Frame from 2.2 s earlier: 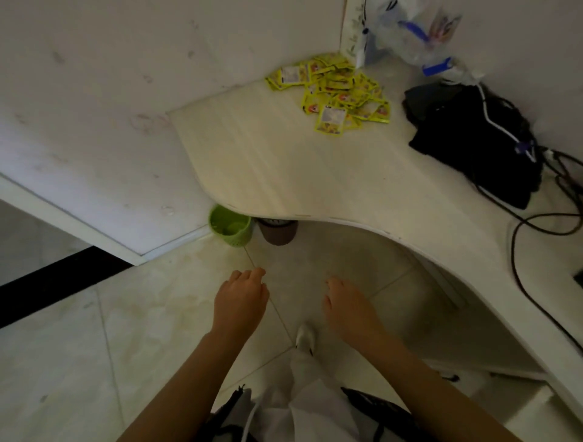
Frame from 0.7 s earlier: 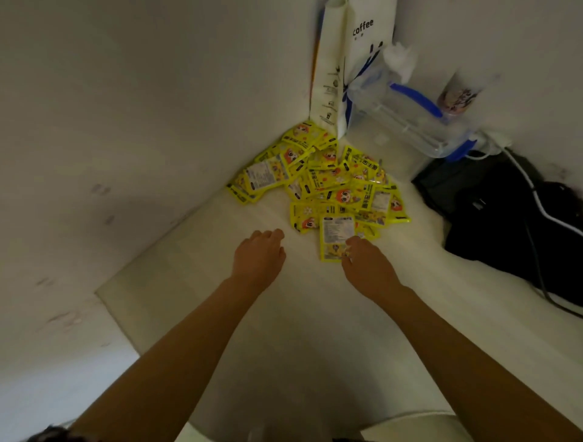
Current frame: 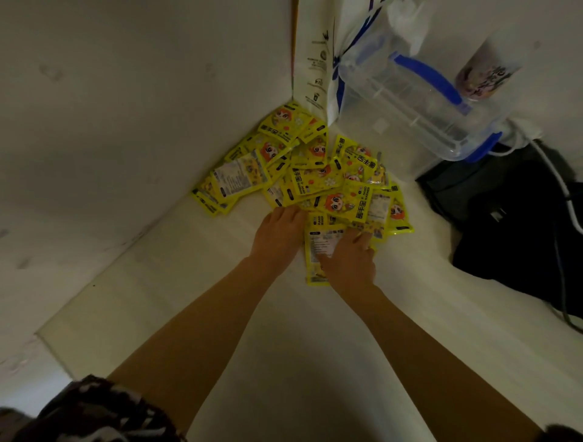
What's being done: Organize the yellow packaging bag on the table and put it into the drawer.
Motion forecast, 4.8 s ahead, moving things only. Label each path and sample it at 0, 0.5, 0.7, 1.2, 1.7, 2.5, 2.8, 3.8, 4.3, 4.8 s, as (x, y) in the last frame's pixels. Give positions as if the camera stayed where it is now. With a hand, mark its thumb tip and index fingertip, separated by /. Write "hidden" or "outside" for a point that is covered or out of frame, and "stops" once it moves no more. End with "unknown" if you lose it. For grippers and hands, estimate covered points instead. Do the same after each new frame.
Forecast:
bunch of yellow packets: (301, 221) (283, 238) (273, 236) (243, 176) (242, 178) (229, 189) (231, 185) (232, 201) (236, 215) (239, 272)
bunch of yellow packets: (325, 253) (331, 262) (334, 256) (347, 196) (341, 201) (353, 214) (353, 207) (314, 190) (331, 207) (346, 264)
left hand: (293, 236)/(301, 217) (279, 252)/(280, 223) (271, 247)/(267, 229) (235, 185)/(232, 170) (239, 195)/(231, 174) (226, 210)/(216, 197) (232, 195)/(217, 182) (233, 201)/(217, 190) (240, 221)/(222, 213) (247, 270)/(230, 267)
right hand: (318, 253)/(353, 233) (326, 266)/(349, 243) (334, 261)/(339, 242) (346, 196)/(353, 176) (338, 205)/(353, 176) (352, 222)/(364, 197) (350, 215)/(353, 205) (315, 192)/(331, 184) (327, 204)/(338, 191) (345, 262)/(354, 261)

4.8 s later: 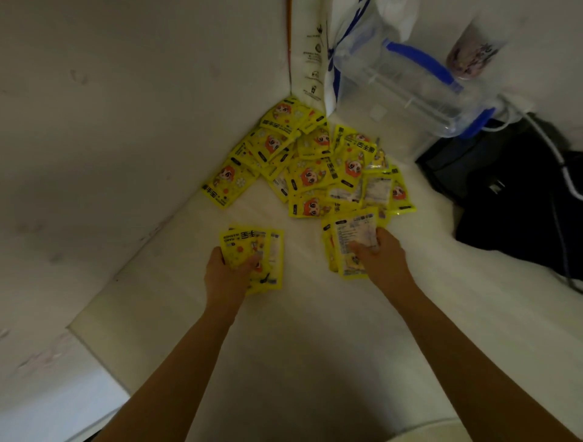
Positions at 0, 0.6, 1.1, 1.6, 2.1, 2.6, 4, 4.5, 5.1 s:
bunch of yellow packets: (252, 257) (258, 342) outside outside outside outside outside outside outside
bunch of yellow packets: (353, 242) (350, 370) outside outside outside outside outside outside outside
left hand: (260, 254)/(243, 253) (262, 348)/(252, 333) outside/(340, 432) outside outside outside outside outside outside
right hand: (351, 240)/(360, 239) (349, 374)/(362, 381) outside outside outside outside outside outside outside

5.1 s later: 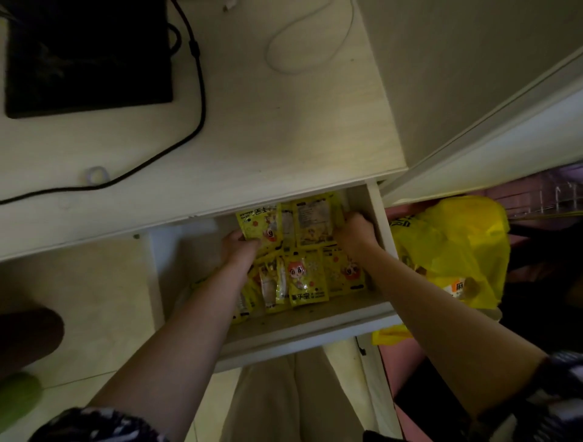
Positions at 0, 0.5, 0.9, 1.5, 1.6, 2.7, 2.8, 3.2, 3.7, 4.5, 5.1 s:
left hand: (263, 241)/(258, 233) (222, 279)/(224, 268) (176, 404)/(175, 385) outside outside outside outside outside outside outside outside
right hand: (340, 230)/(340, 228) (349, 263)/(347, 256) (289, 317)/(292, 305) outside outside outside outside outside outside outside outside

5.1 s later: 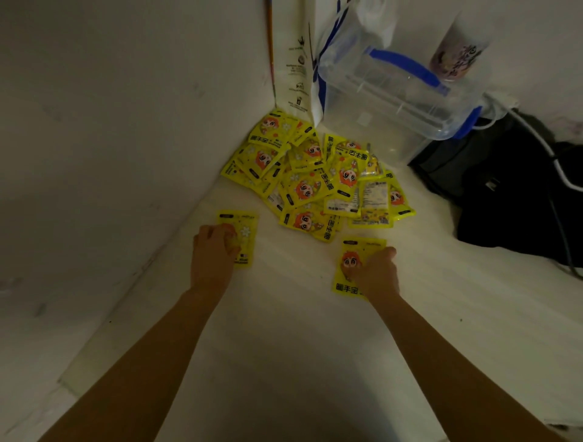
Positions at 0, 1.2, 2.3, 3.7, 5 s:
bunch of yellow cartoon packets: (235, 240) (300, 183) (302, 207) (270, 202) (300, 403)
bunch of yellow cartoon packets: (358, 267) (383, 203) (396, 223) (347, 178) outside
left hand: (234, 249)/(229, 233) (302, 190)/(299, 190) (303, 210)/(295, 204) (275, 203)/(269, 200) (302, 408)/(295, 394)
right hand: (342, 263)/(375, 257) (383, 197)/(389, 203) (396, 218)/(404, 216) (353, 177)/(351, 180) outside

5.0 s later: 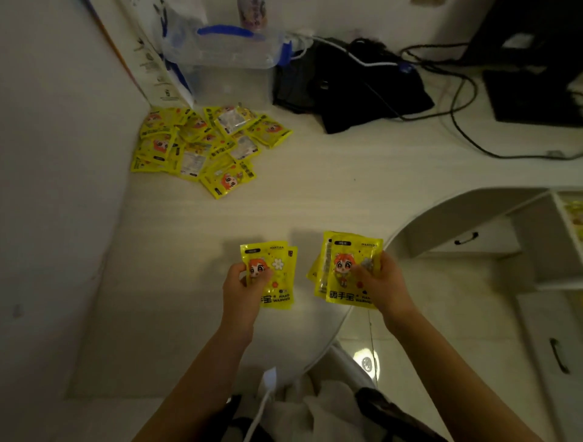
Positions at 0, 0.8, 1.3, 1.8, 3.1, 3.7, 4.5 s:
bunch of yellow cartoon packets: (270, 273) (441, 357) outside outside outside (570, 226) (554, 218)
bunch of yellow cartoon packets: (349, 269) (547, 441) outside outside outside outside outside
left hand: (270, 272)/(262, 268) (445, 355)/(433, 339) outside/(571, 428) outside outside (581, 224)/(556, 223) (554, 220)/(538, 215)
right hand: (354, 267)/(356, 259) (549, 435)/(555, 425) outside outside outside outside outside

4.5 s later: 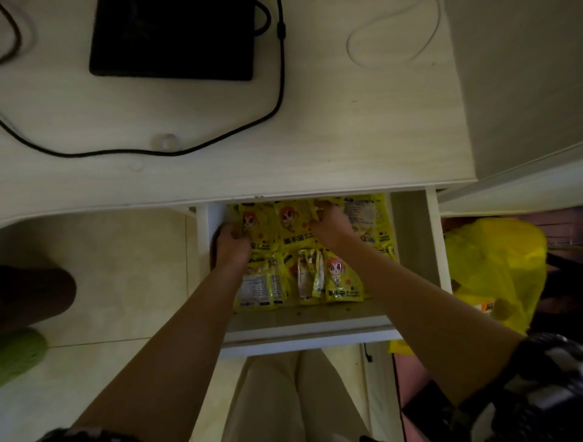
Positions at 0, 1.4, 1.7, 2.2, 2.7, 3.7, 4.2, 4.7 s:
bunch of yellow cartoon packets: (255, 226) (234, 253) (234, 253) hidden hidden hidden hidden hidden
left hand: (244, 233)/(239, 222) outside outside outside outside outside outside outside
right hand: (310, 224)/(311, 216) outside outside outside outside outside outside outside

